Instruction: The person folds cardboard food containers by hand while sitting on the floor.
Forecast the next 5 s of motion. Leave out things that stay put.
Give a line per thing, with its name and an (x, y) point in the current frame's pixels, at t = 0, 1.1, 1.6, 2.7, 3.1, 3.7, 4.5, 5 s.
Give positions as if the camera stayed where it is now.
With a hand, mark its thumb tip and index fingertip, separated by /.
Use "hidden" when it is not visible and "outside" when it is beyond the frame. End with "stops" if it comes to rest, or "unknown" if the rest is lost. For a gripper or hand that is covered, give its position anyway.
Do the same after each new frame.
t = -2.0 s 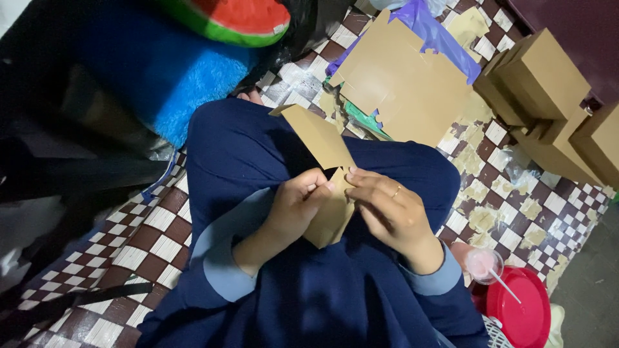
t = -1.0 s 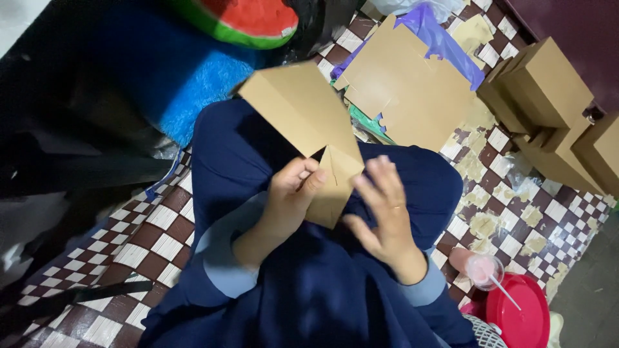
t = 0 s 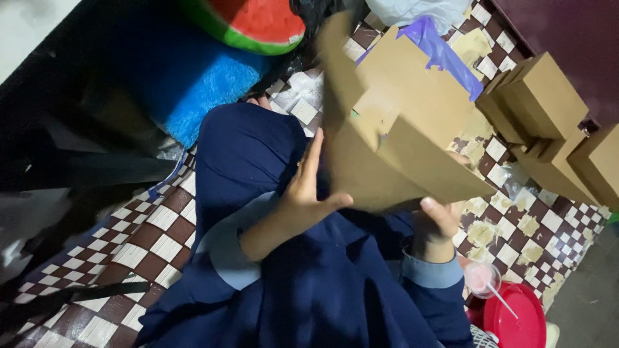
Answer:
brown cardboard food box: (387, 155) (396, 197) (339, 163) (349, 214) (349, 222) (348, 226) (344, 225) (351, 174)
left hand: (353, 202)/(319, 131) (370, 228)/(369, 176) (352, 201)/(343, 165) (358, 191)/(366, 185) (359, 196)/(362, 197) (351, 201)/(351, 204) (350, 192)/(346, 189) (345, 171)/(341, 160)
right hand: (419, 192)/(451, 154) (416, 191)/(413, 152) (368, 213)/(384, 188) (361, 200)/(353, 189) (374, 197)/(362, 202) (377, 196)/(364, 205) (370, 201)/(358, 204) (332, 214)/(373, 162)

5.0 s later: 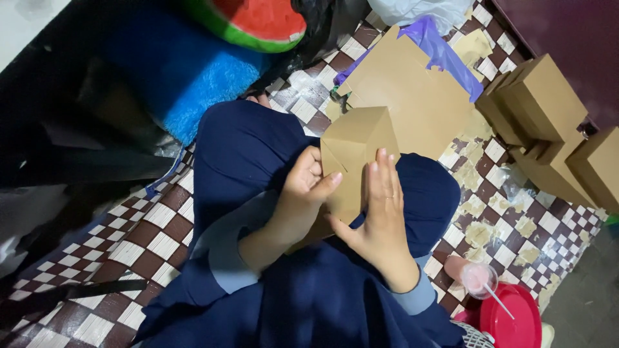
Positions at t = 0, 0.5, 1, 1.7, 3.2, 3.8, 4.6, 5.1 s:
brown cardboard food box: (350, 174) (357, 178) (358, 177) (358, 174) (370, 156) (392, 207) (398, 152) (383, 183)
left hand: (344, 171)/(340, 160) (353, 167)/(353, 154) (354, 172)/(349, 147) (348, 190)/(356, 166) (370, 197)/(367, 191) (314, 219)/(341, 233) (409, 170)/(408, 169) (403, 167)/(399, 172)
right hand: (330, 214)/(372, 162) (353, 223)/(390, 162) (360, 214)/(378, 186) (366, 226)/(379, 212) (384, 197)/(397, 201) (465, 192)/(443, 177) (422, 186)/(432, 169) (422, 184)/(424, 180)

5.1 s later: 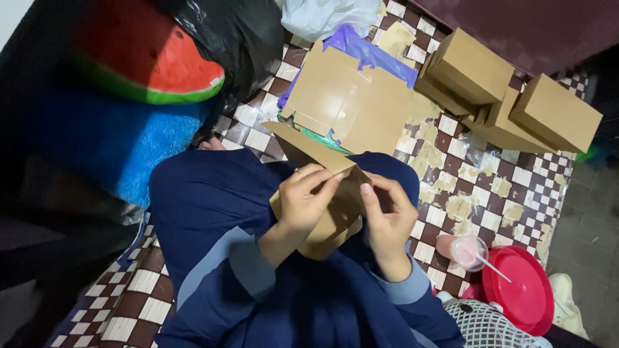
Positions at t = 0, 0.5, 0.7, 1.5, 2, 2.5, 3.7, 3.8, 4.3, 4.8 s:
brown cardboard food box: (329, 193) (320, 202) (316, 199) (287, 205) (276, 204) (264, 222) (327, 206) (327, 210) (313, 219) (267, 189)
left hand: (342, 173)/(339, 179) (345, 180)/(345, 184) (343, 181)/(344, 184) (347, 190)/(342, 187) (337, 190)/(330, 188) (327, 219)/(325, 210) (256, 181)/(252, 165) (261, 181)/(258, 166) (236, 174)/(246, 170) (246, 204)/(262, 187)
right hand: (363, 183)/(365, 179) (374, 182)/(369, 183) (371, 179)/(362, 181) (366, 180)/(354, 188) (348, 192)/(341, 194) (337, 230)/(337, 220) (384, 173)/(407, 167) (384, 178)/(410, 171) (348, 183)/(382, 145) (369, 185)/(355, 172)

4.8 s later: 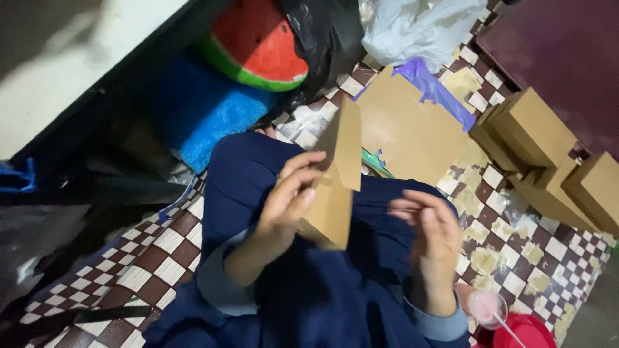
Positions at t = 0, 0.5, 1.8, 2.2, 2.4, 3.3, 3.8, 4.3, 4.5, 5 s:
brown cardboard food box: (334, 184) (346, 198) (376, 196) (372, 206) (372, 206) (350, 199) (340, 205) (335, 234) (332, 236) (343, 239)
left hand: (313, 191)/(328, 181) (327, 220)/(333, 200) (349, 226)/(349, 210) (347, 228)/(351, 213) (353, 228)/(361, 214) (350, 214)/(356, 208) (320, 200)/(313, 189) (297, 206)/(302, 191) (296, 199)/(281, 178) (343, 239)/(349, 221)
right hand: (426, 208)/(411, 193) (356, 193)/(364, 188) (358, 215)/(364, 215) (355, 215)/(362, 206) (353, 217)/(362, 204) (356, 213)/(352, 202) (358, 206)/(374, 193) (373, 252)/(378, 213) (378, 227)/(378, 201) (403, 229)/(403, 209)

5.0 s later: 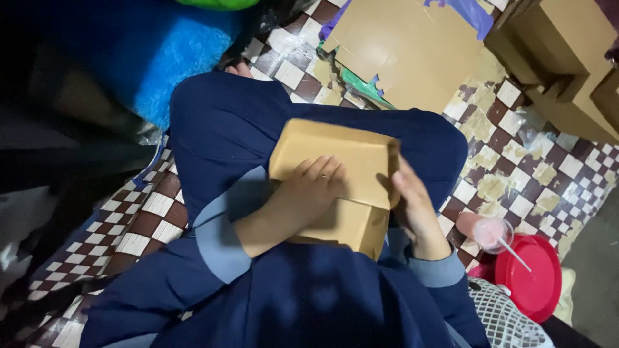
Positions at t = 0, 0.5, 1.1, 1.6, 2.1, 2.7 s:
brown cardboard food box: (337, 189) (327, 203) (321, 203) (310, 72) (292, 84) (347, 96)
left hand: (337, 188)/(342, 169) (319, 209)/(321, 204) (273, 192)/(302, 172) (252, 127)/(317, 97) (235, 111)/(270, 83) (297, 139)/(301, 122)
right hand: (402, 172)/(403, 148) (365, 214)/(360, 207) (387, 215)/(377, 195) (393, 124)/(399, 124) (406, 155)/(390, 151) (373, 173)/(419, 158)

